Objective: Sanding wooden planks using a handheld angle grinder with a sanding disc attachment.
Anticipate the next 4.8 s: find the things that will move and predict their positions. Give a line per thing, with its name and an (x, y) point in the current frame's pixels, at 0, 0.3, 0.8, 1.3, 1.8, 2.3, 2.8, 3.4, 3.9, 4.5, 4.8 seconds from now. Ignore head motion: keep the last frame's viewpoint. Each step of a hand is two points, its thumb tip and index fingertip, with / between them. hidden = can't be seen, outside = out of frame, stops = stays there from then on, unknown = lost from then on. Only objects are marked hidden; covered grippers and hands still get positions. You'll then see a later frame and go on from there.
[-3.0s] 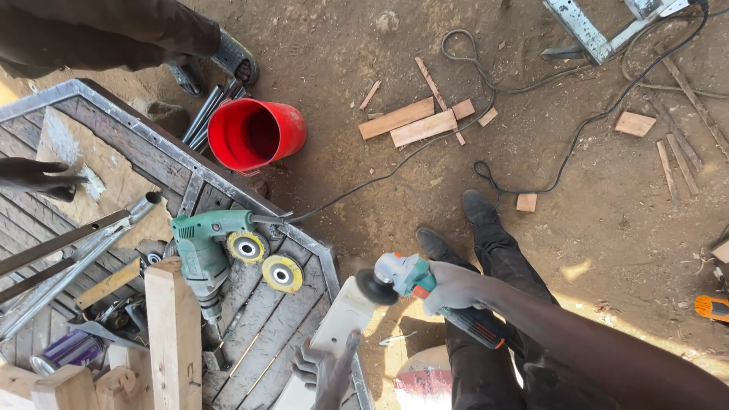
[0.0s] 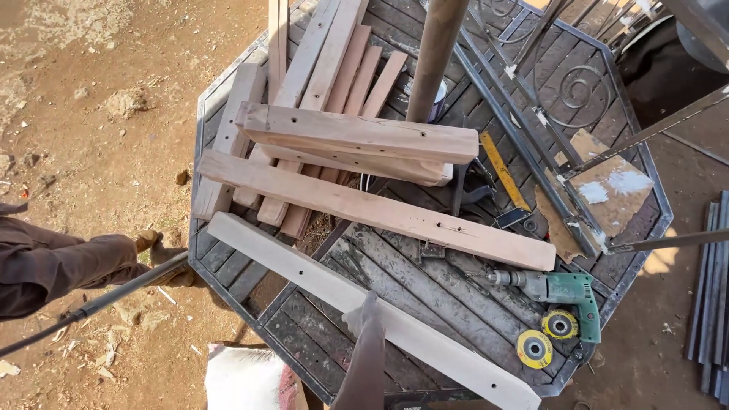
pale sanded wooden plank: (362, 310) (340, 284) stops
pinkish wooden plank with knots: (374, 211) (374, 211) (355, 202) (340, 220) (367, 306) outside (372, 382) (365, 379) (368, 384) (381, 386) (391, 387)
left hand: (373, 293)/(357, 315) (361, 269)/(334, 295) (349, 220)/(357, 185) (352, 235)/(360, 205) (357, 324)/(359, 286) outside/(382, 395) (357, 389)/(367, 356) outside/(439, 370) outside/(439, 374) outside/(435, 378) outside/(437, 378)

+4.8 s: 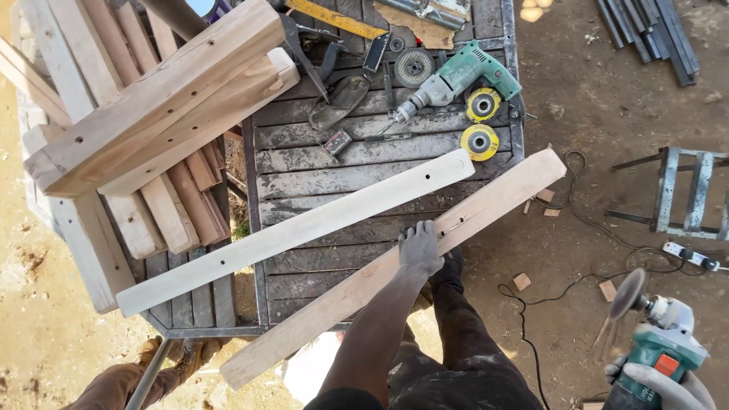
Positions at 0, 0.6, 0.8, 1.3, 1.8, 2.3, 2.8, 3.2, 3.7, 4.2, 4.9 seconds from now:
teal and silver angle grinder: (655, 355) (665, 368) (662, 379) (647, 379) (654, 401) (650, 397) (652, 385) (650, 378) (650, 368) (633, 367) (531, 283)
pinkish wooden plank with knots: (396, 268) (382, 268) (377, 270) (390, 272) (404, 275) (395, 274) (385, 276) (390, 269) (407, 262) (389, 269) (369, 269)
left hand: (443, 260)/(431, 229) (426, 251)/(416, 223) (435, 255)/(404, 229) (422, 277)/(391, 249) (408, 293)/(397, 262) (407, 287)/(392, 256) (403, 281)/(394, 252) (425, 249)/(429, 236) (388, 126)/(363, 135) (389, 303)/(357, 257) (362, 289)/(354, 259)
right hand: (635, 366)/(639, 334) (644, 372)/(645, 348) (638, 377)/(637, 354) (628, 376)/(631, 351) (632, 395)/(634, 370) (628, 393)/(629, 368) (627, 384)/(626, 361) (628, 375)/(634, 349) (625, 375)/(626, 350) (607, 369)/(612, 341) (512, 298)/(538, 276)

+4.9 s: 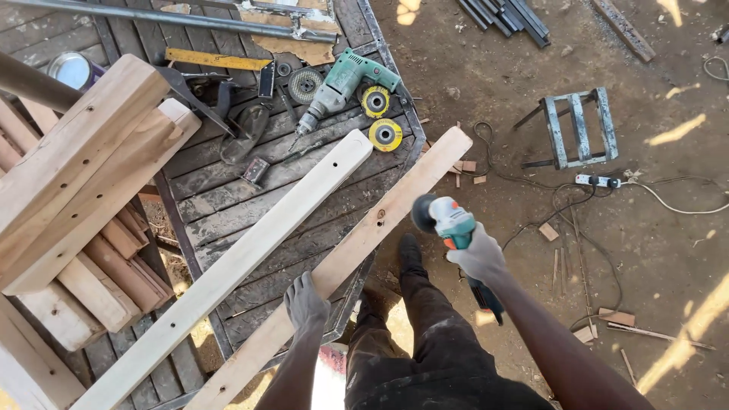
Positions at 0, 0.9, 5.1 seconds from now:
teal and silver angle grinder: (460, 239) (393, 248) (454, 177)
pinkish wooden plank with knots: (325, 279) (342, 264) hidden
left hand: (326, 301)/(310, 276) (327, 320)/(291, 308) unknown
right hand: (449, 257)/(465, 232) (391, 264)/(398, 242) (457, 195)/(467, 176)

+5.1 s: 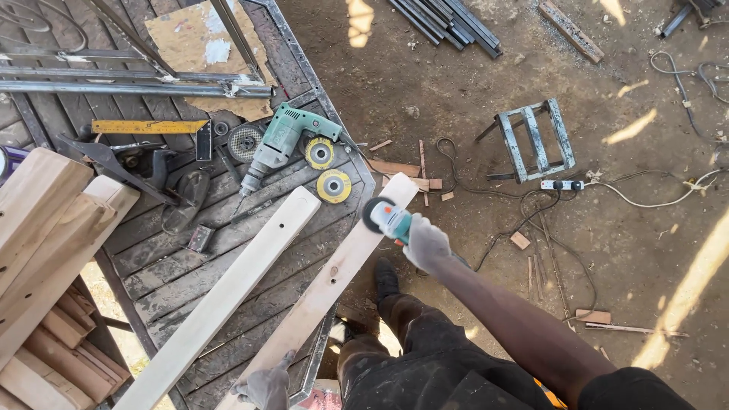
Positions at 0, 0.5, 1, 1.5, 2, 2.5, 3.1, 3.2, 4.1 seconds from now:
teal and silver angle grinder: (403, 229) (407, 236) (429, 209) (378, 252) (402, 213) (391, 227) (426, 213) (411, 220) (395, 241)
right hand: (407, 248)/(415, 227) (404, 254)/(422, 239) (423, 231)/(444, 216) (380, 269)/(389, 249) (400, 233)/(417, 216) (392, 246)/(402, 229) (418, 232)/(439, 219) (408, 239)/(427, 224) (396, 262)/(413, 243)

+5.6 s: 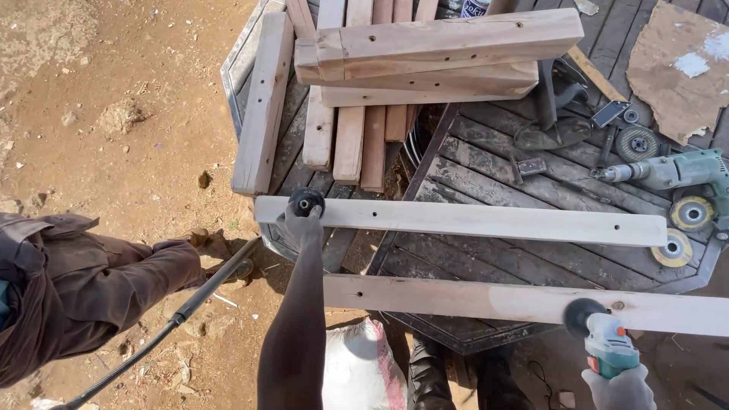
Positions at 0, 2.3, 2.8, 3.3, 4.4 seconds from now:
teal and silver angle grinder: (609, 347) hidden hidden (542, 326) (597, 346)
pinkish wooden plank with knots: (530, 303) (530, 303) (530, 303) (530, 303) (500, 299)
round black sanding disc pad: (305, 205) (290, 208) (278, 204) (288, 210) (288, 210)
left hand: (316, 206)/(296, 203) (286, 215)/(285, 220) (281, 212)/(280, 217) (296, 244)/(303, 249) (352, 293)/(319, 295)

